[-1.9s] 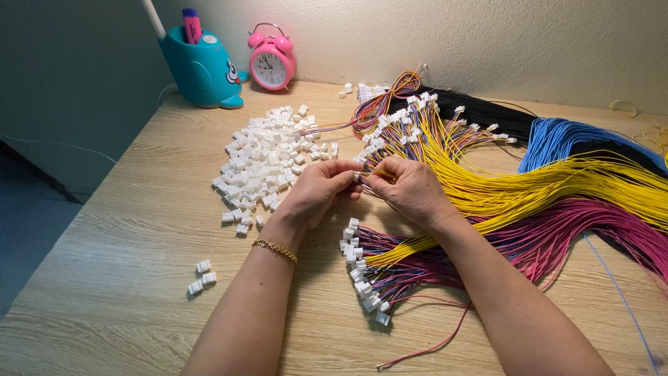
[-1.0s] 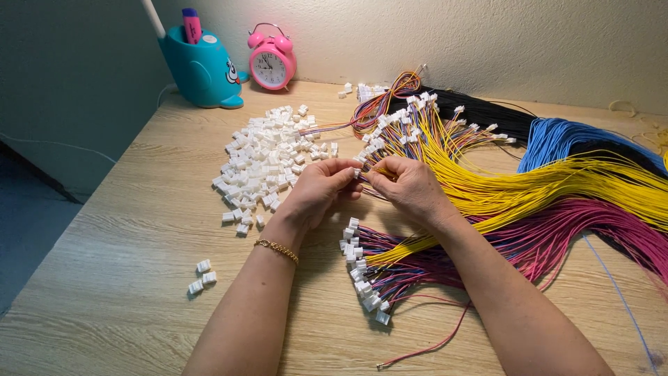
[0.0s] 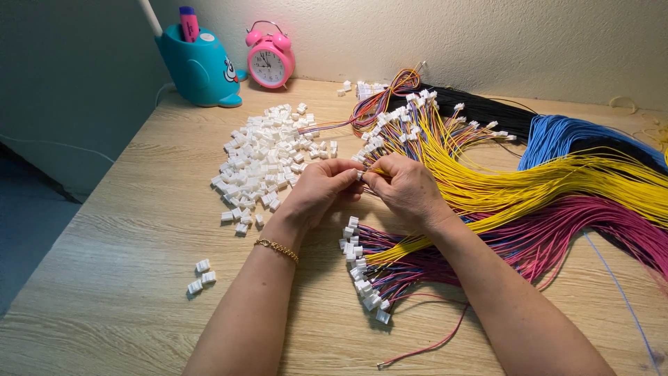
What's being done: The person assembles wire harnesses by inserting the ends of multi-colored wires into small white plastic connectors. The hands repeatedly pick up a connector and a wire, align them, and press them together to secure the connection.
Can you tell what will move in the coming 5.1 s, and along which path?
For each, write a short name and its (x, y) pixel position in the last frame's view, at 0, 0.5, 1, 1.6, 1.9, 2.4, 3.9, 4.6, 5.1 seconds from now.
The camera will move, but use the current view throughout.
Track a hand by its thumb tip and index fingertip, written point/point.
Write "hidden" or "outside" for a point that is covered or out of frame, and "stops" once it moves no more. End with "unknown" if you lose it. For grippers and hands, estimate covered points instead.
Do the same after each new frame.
small bunch of yellow wires: (395, 253) (395, 253) (395, 253) (395, 253) (395, 253) (395, 253) (397, 258) (402, 215) (407, 210)
yellow wire strands: (374, 171) (382, 154) (373, 170) (374, 167) (381, 166) (409, 185) hidden hidden hidden
left hand: (357, 172)/(363, 165) (353, 168)/(361, 162) (355, 166)/(355, 158) (366, 166)/(365, 166) (370, 167)/(369, 168) (383, 194)/(384, 187) (360, 235)/(362, 222) (369, 230)/(370, 212) (377, 247)/(374, 239)
right hand: (367, 175)/(369, 176) (376, 159)/(370, 167) (370, 176)/(369, 183) (372, 173)/(372, 179) (373, 175)/(376, 180) (399, 191)/(399, 200) (407, 266)/(393, 254) (413, 224)/(405, 232) (418, 222)/(407, 228)

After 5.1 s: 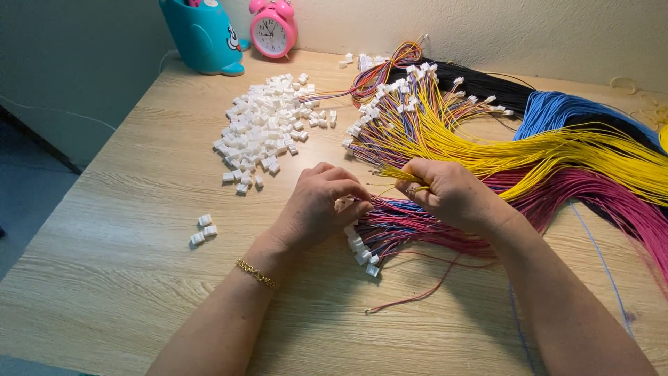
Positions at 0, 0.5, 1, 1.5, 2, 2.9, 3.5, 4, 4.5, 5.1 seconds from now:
small bunch of yellow wires: (400, 174) (399, 170) (396, 170) (401, 163) (399, 159) (394, 169) (392, 171) (394, 166) (394, 149) (394, 151)
left hand: (369, 206)/(367, 198) (350, 147)/(355, 128) (370, 138)/(391, 136) (375, 166)/(379, 164) (371, 162)/(377, 163) (360, 195)/(356, 197) (359, 190)/(352, 191) (359, 192)/(362, 184) (367, 160)/(371, 149) (364, 160)/(371, 148)
right hand: (409, 184)/(398, 189) (397, 178)/(395, 184) (385, 172)/(379, 183) (384, 166)/(391, 183) (380, 164)/(381, 171) (379, 168)/(379, 178) (379, 171)/(379, 180) (384, 168)/(382, 173) (375, 157)/(380, 161) (376, 159)/(383, 162)

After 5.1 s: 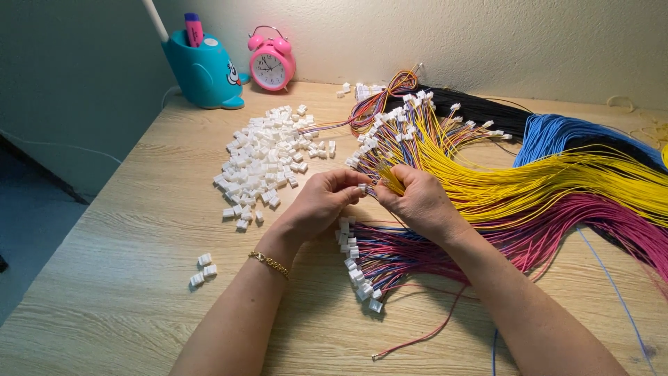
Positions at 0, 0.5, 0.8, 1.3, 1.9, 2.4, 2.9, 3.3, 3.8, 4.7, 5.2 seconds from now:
small bunch of yellow wires: (392, 181) (388, 186) (390, 180) (382, 186) (382, 184) (385, 184) (386, 182) (382, 190) (391, 181) stops
left hand: (362, 190)/(369, 178) (364, 194)/(372, 183) (366, 190)/(373, 177) (370, 185)/(375, 177) (372, 183)/(372, 178) (369, 183)/(370, 181) (365, 188)/(365, 184) (352, 211)/(355, 212) (366, 229)/(357, 223) (363, 217)/(347, 208) (366, 231)/(353, 224)
right hand: (375, 191)/(381, 193) (379, 194)/(382, 192) (378, 185)/(381, 191) (368, 194)/(377, 213) (369, 191)/(375, 206) (369, 194)/(373, 188) (376, 191)/(378, 197) (371, 196)/(369, 205) (383, 182)/(385, 188) (387, 184)/(388, 188) (388, 187)/(390, 191)

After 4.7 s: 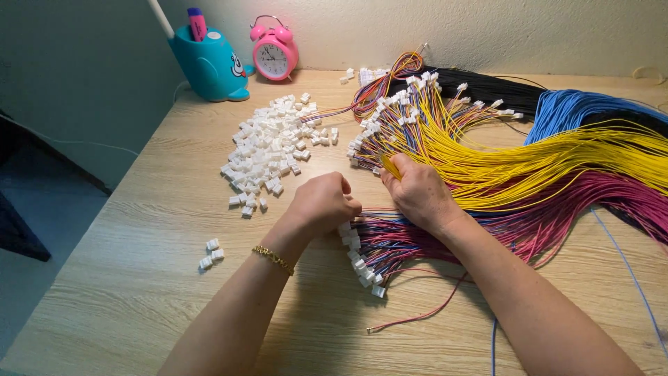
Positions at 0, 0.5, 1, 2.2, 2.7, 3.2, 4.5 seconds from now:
left hand: (362, 204)/(348, 195) (365, 217)/(353, 211) (357, 216)/(362, 205) (369, 165)/(366, 146) stops

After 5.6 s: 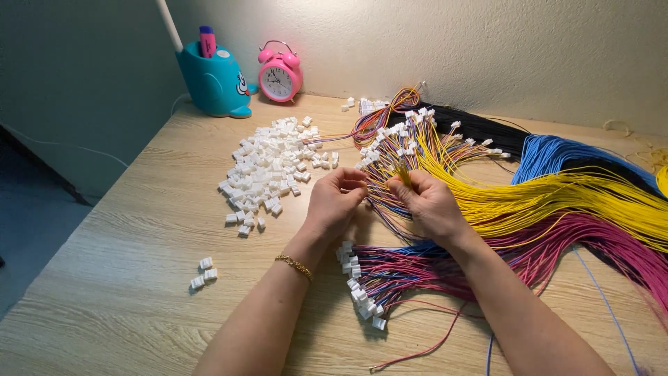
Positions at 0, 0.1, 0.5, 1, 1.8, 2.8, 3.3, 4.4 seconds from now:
small bunch of yellow wires: (404, 176) (405, 173) (390, 186) (387, 190) (392, 184) (397, 186) (393, 183) (393, 189)
left hand: (370, 192)/(366, 176) (365, 191)/(367, 177) (381, 180)/(381, 172) (386, 187)/(386, 182) (381, 188)/(381, 184) (372, 195)/(378, 176) (355, 227)/(354, 218) (369, 213)/(373, 213)
right hand: (388, 179)/(388, 188) (388, 178)/(386, 187) (375, 191)/(379, 214) (374, 196)/(380, 217) (381, 189)/(382, 198) (377, 185)/(383, 200) (380, 187)/(378, 201) (379, 195)/(378, 201)

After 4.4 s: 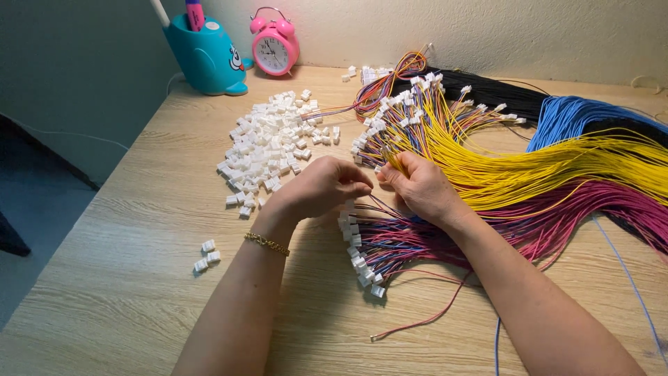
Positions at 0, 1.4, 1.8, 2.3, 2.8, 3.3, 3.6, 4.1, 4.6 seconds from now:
small bunch of yellow wires: (395, 162) (397, 166) (397, 167) (395, 170) (390, 165) (390, 159) (386, 174) (387, 184) (382, 192)
white connector with colored wires: hidden (366, 178) (366, 178) (370, 177) (373, 176) (371, 160) stops
left hand: (369, 189)/(374, 189) (368, 177)/(378, 172) (368, 177)/(378, 173) (370, 175)/(377, 169) (371, 172)/(377, 166) (373, 173)/(372, 164) (370, 175)/(370, 165) stops
right hand: (380, 169)/(380, 176) (385, 180)/(389, 181) (387, 181)/(391, 181) (383, 180)/(388, 183) (382, 177)/(382, 185) (375, 170)/(378, 179) (368, 191)/(372, 187) (366, 202)/(375, 203) (369, 203)/(377, 208)

